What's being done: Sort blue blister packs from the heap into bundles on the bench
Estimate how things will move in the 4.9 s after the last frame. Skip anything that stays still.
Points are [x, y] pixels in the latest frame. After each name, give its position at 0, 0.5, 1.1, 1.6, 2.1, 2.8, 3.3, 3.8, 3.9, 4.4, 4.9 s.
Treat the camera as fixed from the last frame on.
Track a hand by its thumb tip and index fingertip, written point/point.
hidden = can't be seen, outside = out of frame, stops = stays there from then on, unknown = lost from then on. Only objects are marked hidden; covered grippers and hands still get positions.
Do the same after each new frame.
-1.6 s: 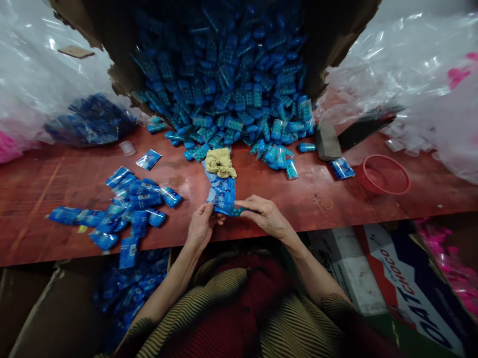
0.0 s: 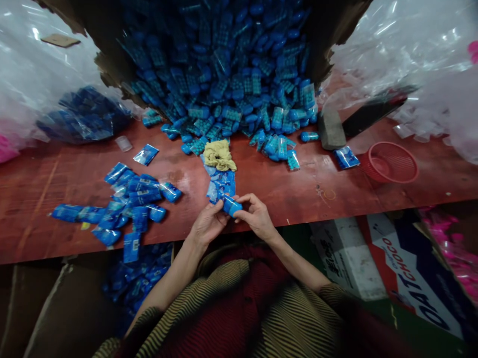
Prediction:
small blue capped bottle: [233, 207] [231, 209] [232, 211] [233, 210] [235, 209] [235, 210] [235, 210] [236, 210] [237, 210] [234, 207] [213, 201]
blue printed plastic sleeve: [226, 204] [227, 205] [227, 205] [227, 203] [228, 204] [228, 205] [228, 205] [229, 205] [232, 206] [227, 205] [207, 201]
left hand: [225, 200]/[228, 193] [227, 203]/[230, 195] [229, 204]/[234, 193] [231, 203]/[235, 191] [232, 202]/[236, 194] [234, 202]/[237, 198] [234, 202]/[238, 197] [236, 203]/[237, 195] [237, 206]/[238, 194] [238, 207]/[234, 193] [212, 198]/[215, 196]
right hand: [234, 213]/[237, 203] [237, 212]/[236, 184] [237, 215]/[232, 184] [238, 214]/[232, 182] [239, 211]/[234, 183] [240, 214]/[234, 184] [239, 212]/[235, 185] [244, 211]/[236, 186] [245, 212]/[235, 187] [245, 203]/[234, 192] [228, 215]/[221, 194]

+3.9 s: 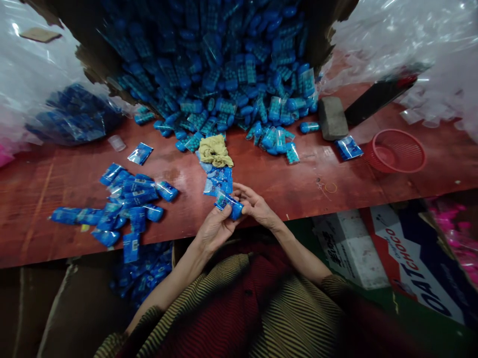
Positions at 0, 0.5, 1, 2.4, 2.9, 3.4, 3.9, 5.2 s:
small blue capped bottle: [233, 208] [230, 205] [209, 200] [149, 212] stops
blue printed plastic sleeve: [227, 204] [223, 203] [203, 200] [153, 210] stops
blue printed plastic sleeve: hidden hidden [221, 179] [215, 188] [219, 192] [222, 188] [225, 190] [228, 204]
left hand: [233, 203]/[234, 191] [234, 204]/[230, 190] [207, 197]/[210, 194] [217, 197]/[208, 188] [221, 192]/[221, 196] [227, 186]/[224, 191] [228, 188]/[227, 193] [224, 198]/[223, 202]
right hand: [241, 210]/[231, 184] [241, 201]/[230, 189] [224, 213]/[217, 191] [228, 189]/[225, 188] [223, 190]/[224, 195] [227, 185]/[232, 192] [229, 186]/[234, 196] [289, 141]/[294, 134]

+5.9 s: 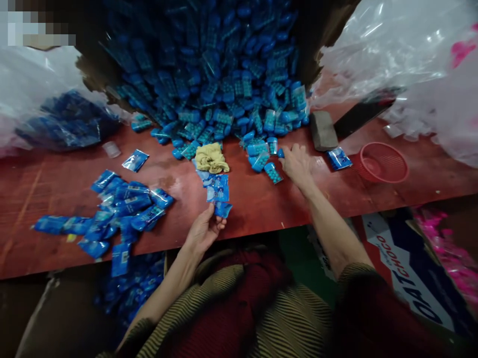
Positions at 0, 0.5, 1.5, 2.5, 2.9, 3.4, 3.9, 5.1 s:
small blue capped bottle: [285, 153] [286, 155] [232, 216] [224, 228] [227, 231] [228, 228] [228, 227] [83, 210]
blue printed plastic sleeve: [223, 209] [219, 209] [217, 213] [219, 216] [224, 221] [224, 220] [223, 219] [79, 211]
left hand: [214, 202]/[217, 209] [208, 207]/[213, 212] [203, 213]/[212, 217] [219, 217]/[222, 212] [222, 224]/[226, 214] [222, 225]/[229, 216] [226, 225]/[232, 221] [202, 209]/[207, 208]
right hand: [282, 157]/[284, 150] [278, 158]/[276, 150] [247, 214]/[243, 200] [227, 243]/[226, 205] [230, 254]/[221, 201] [234, 249]/[219, 201] [233, 245]/[220, 200] [219, 166]/[222, 161]

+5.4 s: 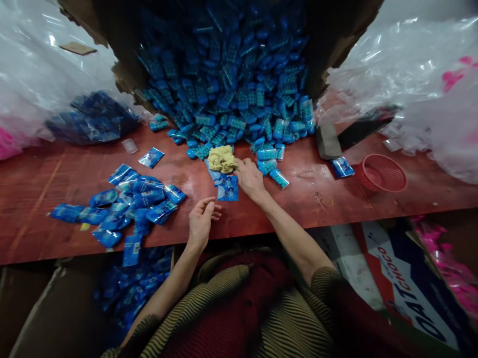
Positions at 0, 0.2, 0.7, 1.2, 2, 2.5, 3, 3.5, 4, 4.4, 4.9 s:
blue printed plastic sleeve: [228, 189] [228, 191] [221, 199] [228, 199] [233, 204] [235, 207] [232, 203] [231, 202] [232, 202] [233, 202] [236, 204]
left hand: [216, 202]/[214, 201] [218, 204]/[217, 204] [227, 200]/[225, 201] [228, 199]/[226, 202] [234, 200]/[229, 205] [234, 201]/[232, 207] [232, 199]/[229, 204] [230, 199]/[225, 203] [233, 198]/[230, 201] [234, 201]/[232, 204] [228, 199]/[227, 212]
right hand: [236, 173]/[234, 165] [234, 195]/[233, 194] [232, 200]/[229, 203] [230, 198]/[229, 204] [234, 196]/[236, 201] [238, 197]/[239, 201] [235, 197]/[236, 196] [232, 198]/[234, 199] [234, 194]/[236, 204] [235, 196]/[240, 205] [263, 183]/[266, 175]

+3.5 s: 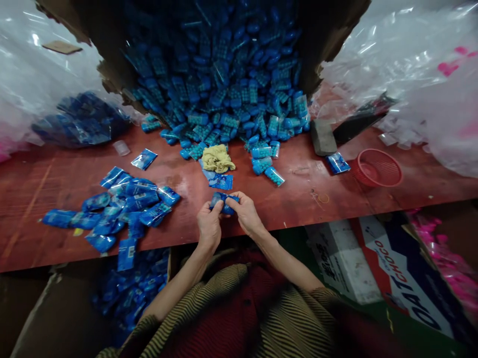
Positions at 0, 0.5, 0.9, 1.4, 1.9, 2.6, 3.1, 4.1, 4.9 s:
small blue capped bottle: [274, 176] [274, 176] [274, 176] [272, 173] [262, 184] [247, 196] [244, 201] [234, 210] [244, 196]
blue printed plastic sleeve: [224, 203] [225, 203] [226, 203] [230, 204] [229, 205] [230, 208] [227, 204] [219, 201] [235, 187]
left hand: [224, 200]/[219, 203] [227, 198]/[224, 201] [228, 202]/[227, 204] [223, 199]/[221, 213] [220, 203]/[221, 213] [223, 203]/[225, 213] [220, 203]/[223, 211] [226, 201]/[224, 201] [222, 169]/[212, 156]
right hand: [226, 199]/[228, 199] [228, 194]/[231, 204] [229, 196]/[235, 205] [258, 182]/[261, 173] [257, 184]/[258, 168] [250, 200]/[254, 183] [244, 209]/[248, 192] [234, 217]/[233, 204] [247, 204]/[252, 195]

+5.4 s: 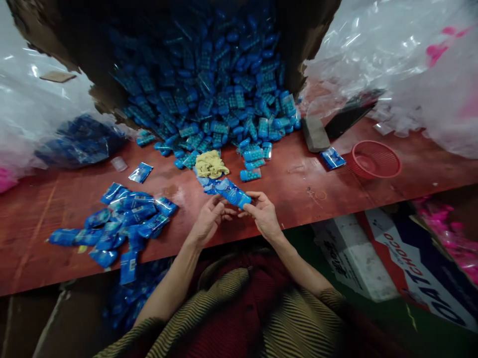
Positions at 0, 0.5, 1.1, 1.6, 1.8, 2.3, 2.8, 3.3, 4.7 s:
small blue capped bottle: [240, 199] [231, 214] [232, 217] [232, 220] [232, 219] [230, 218] [233, 217] [227, 214] [220, 219]
blue printed plastic sleeve: [230, 191] [223, 208] [223, 212] [223, 215] [223, 214] [222, 214] [224, 214] [219, 212] [211, 218]
left hand: [226, 200]/[228, 193] [227, 212]/[228, 209] [232, 217]/[236, 205] [234, 217]/[235, 205] [234, 219]/[235, 207] [232, 216]/[236, 209] [233, 217]/[237, 210] [227, 213]/[229, 209] [218, 222]/[216, 218]
right hand: [243, 205]/[246, 195] [235, 224]/[236, 191] [237, 227]/[230, 193] [237, 228]/[227, 196] [238, 228]/[229, 197] [234, 228]/[226, 197] [237, 223]/[227, 197] [232, 217]/[223, 204] [220, 226]/[218, 214]

